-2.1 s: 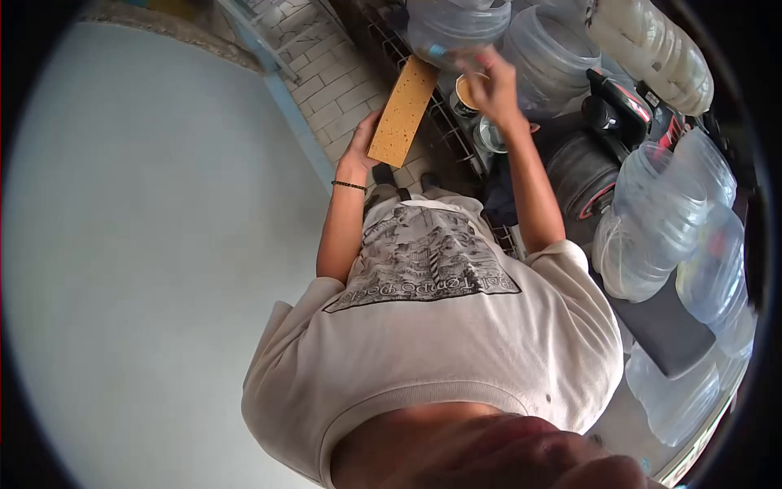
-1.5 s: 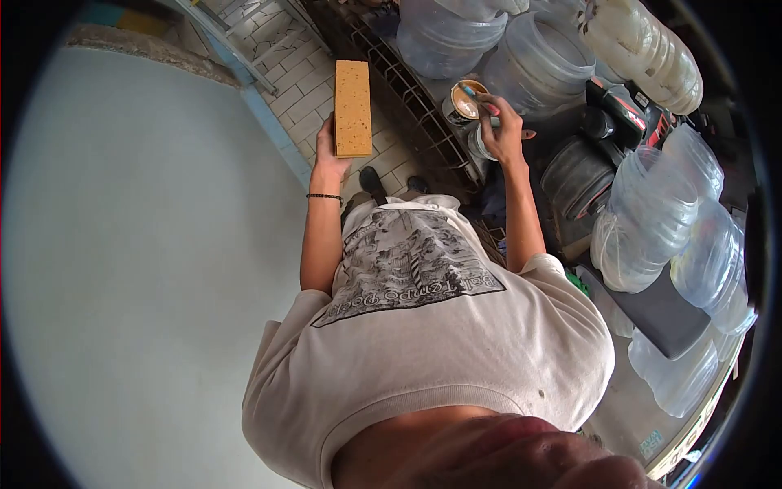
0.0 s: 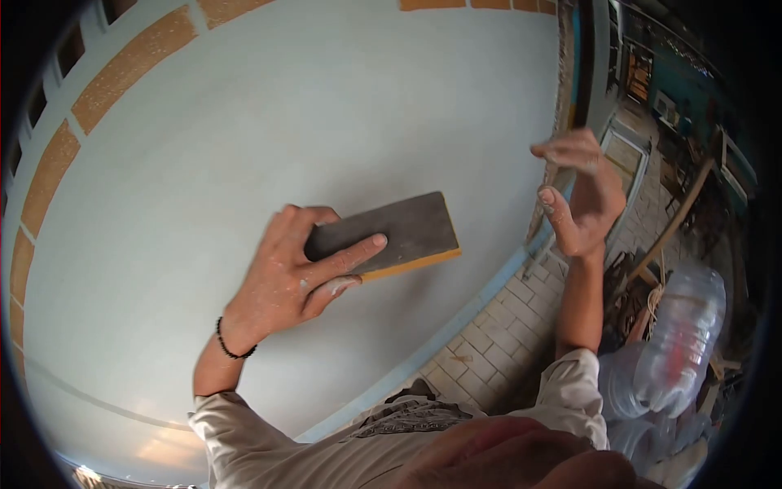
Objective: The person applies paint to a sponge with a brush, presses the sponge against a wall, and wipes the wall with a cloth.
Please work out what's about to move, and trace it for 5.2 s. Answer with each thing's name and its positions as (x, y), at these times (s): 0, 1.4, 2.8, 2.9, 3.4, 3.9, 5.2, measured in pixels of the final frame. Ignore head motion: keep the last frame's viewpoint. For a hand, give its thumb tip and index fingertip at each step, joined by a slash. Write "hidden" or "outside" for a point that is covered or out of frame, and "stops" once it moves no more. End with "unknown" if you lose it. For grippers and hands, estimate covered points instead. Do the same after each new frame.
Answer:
orange sponge block with dark gray backing: (385, 238) outside (325, 11) (334, 9) (329, 12) (326, 11) (265, 34)
left hand: (350, 281)/(374, 241) (292, 40)/(334, 4) (280, 58)/(319, 20) (288, 54)/(329, 18) (287, 59)/(326, 21) (283, 56)/(324, 17) (274, 61)/(256, 23)
right hand: (539, 188)/(548, 158) (384, 9)/outside (373, 22)/outside (379, 21)/outside (376, 25)/outside (371, 24)/outside (318, 35)/(283, 33)

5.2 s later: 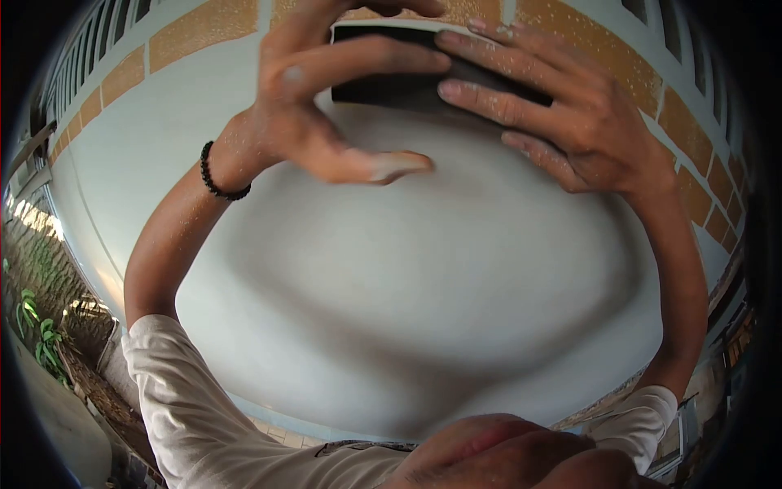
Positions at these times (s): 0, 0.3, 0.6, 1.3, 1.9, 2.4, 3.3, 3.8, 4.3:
orange sponge block with dark gray backing: (434, 76) (452, 76) (352, 35) (473, 99) (496, 106) (462, 117) (487, 125) (521, 118) (535, 119)
right hand: (513, 133)/(464, 93) (533, 128)/(469, 97) (516, 133)/(462, 83) (518, 140)/(484, 104) (539, 139)/(524, 122) (494, 135)/(481, 96) (582, 151)/(568, 118) (605, 167)/(596, 132) (619, 176)/(613, 139)

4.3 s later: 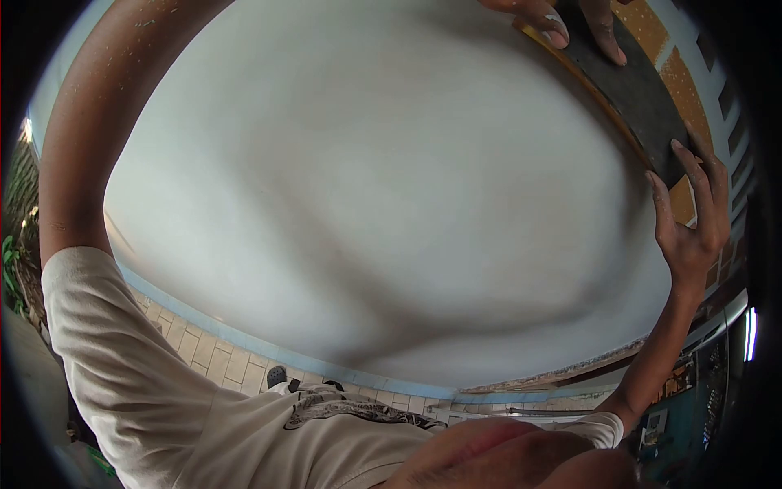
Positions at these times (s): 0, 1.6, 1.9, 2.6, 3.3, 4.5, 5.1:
orange sponge block with dark gray backing: (623, 86) hidden hidden hidden hidden outside outside

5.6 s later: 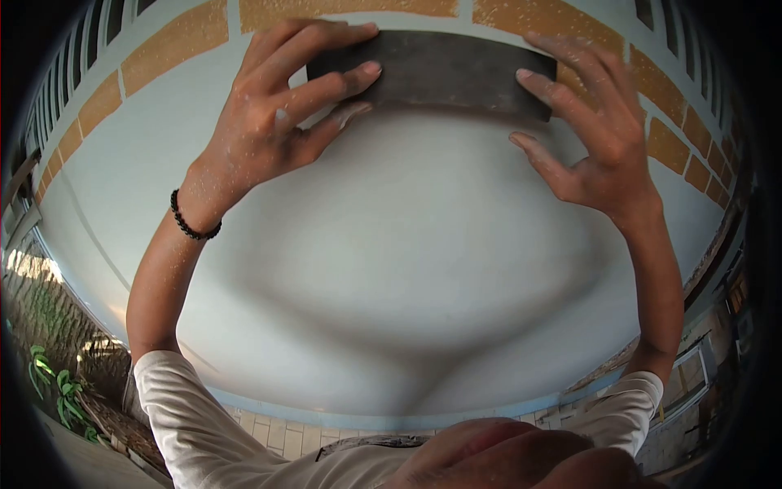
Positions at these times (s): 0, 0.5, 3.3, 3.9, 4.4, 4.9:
orange sponge block with dark gray backing: (434, 71) (382, 77) (370, 98) (395, 92) (408, 100) (419, 104)
left hand: (341, 108)/(374, 75) (353, 114)/(363, 72) (404, 15)/(422, 0) (403, 31)/(416, 11) (429, 39)/(446, 25) unknown
right hand: (537, 117)/(520, 78) (440, 109)/(394, 94) (446, 99)/(404, 91) (455, 90)/(408, 87) (459, 108)/(417, 94) unknown

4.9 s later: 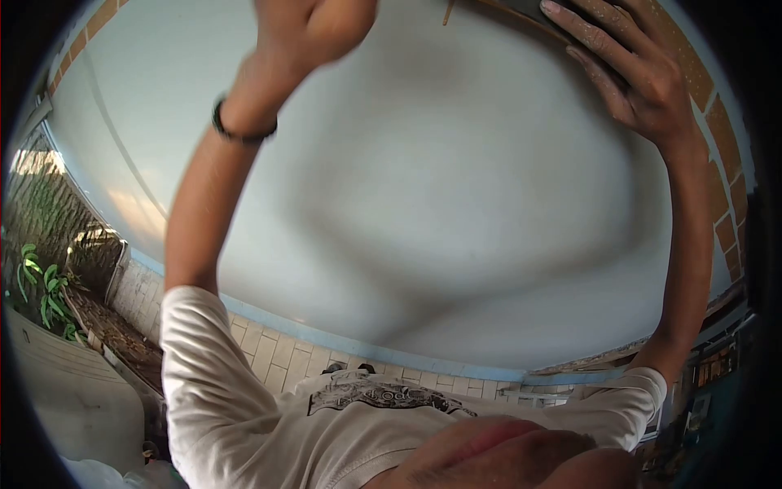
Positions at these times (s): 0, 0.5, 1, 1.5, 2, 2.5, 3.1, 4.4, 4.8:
orange sponge block with dark gray backing: (551, 24) (570, 36) (569, 43) (549, 39) (648, 122) (382, 375) (320, 408) (316, 316) (315, 313)
black cloth: hidden hidden hidden hidden hidden hidden outside (391, 302) (404, 321)

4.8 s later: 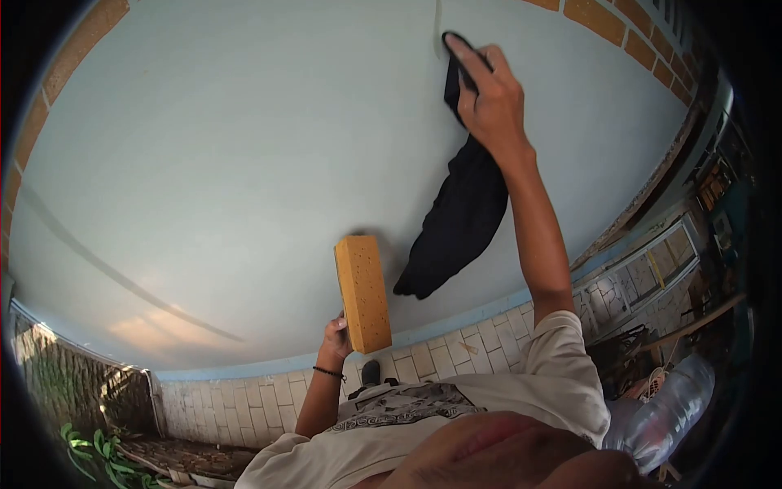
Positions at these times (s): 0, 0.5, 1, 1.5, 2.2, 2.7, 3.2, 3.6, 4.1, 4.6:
orange sponge block with dark gray backing: (363, 293) (351, 300) (342, 297) (340, 298) (332, 298) (330, 302) (332, 302) (369, 298) (471, 300) (464, 342)
black cloth: (462, 202) (501, 184) (493, 171) (502, 165) (495, 173) (500, 185) (501, 185) (501, 278) (533, 362) (481, 457)
left hand: (342, 322)/(365, 302) (336, 332)/(353, 309) (329, 330)/(343, 307) (327, 330)/(343, 307) (320, 330)/(335, 307) (318, 336)/(333, 311) (320, 337)/(335, 312) (353, 329)/(370, 307) (433, 305)/(452, 309) (434, 331)/(453, 344)
right hand: (467, 74)/(448, 36) (480, 48)/(455, 9) (480, 35)/outside (480, 29)/outside (488, 32)/(462, 1) (489, 68)/(453, 43) (502, 56)/(476, 22) (552, 230)/(556, 217) (565, 359)/(575, 355) outside

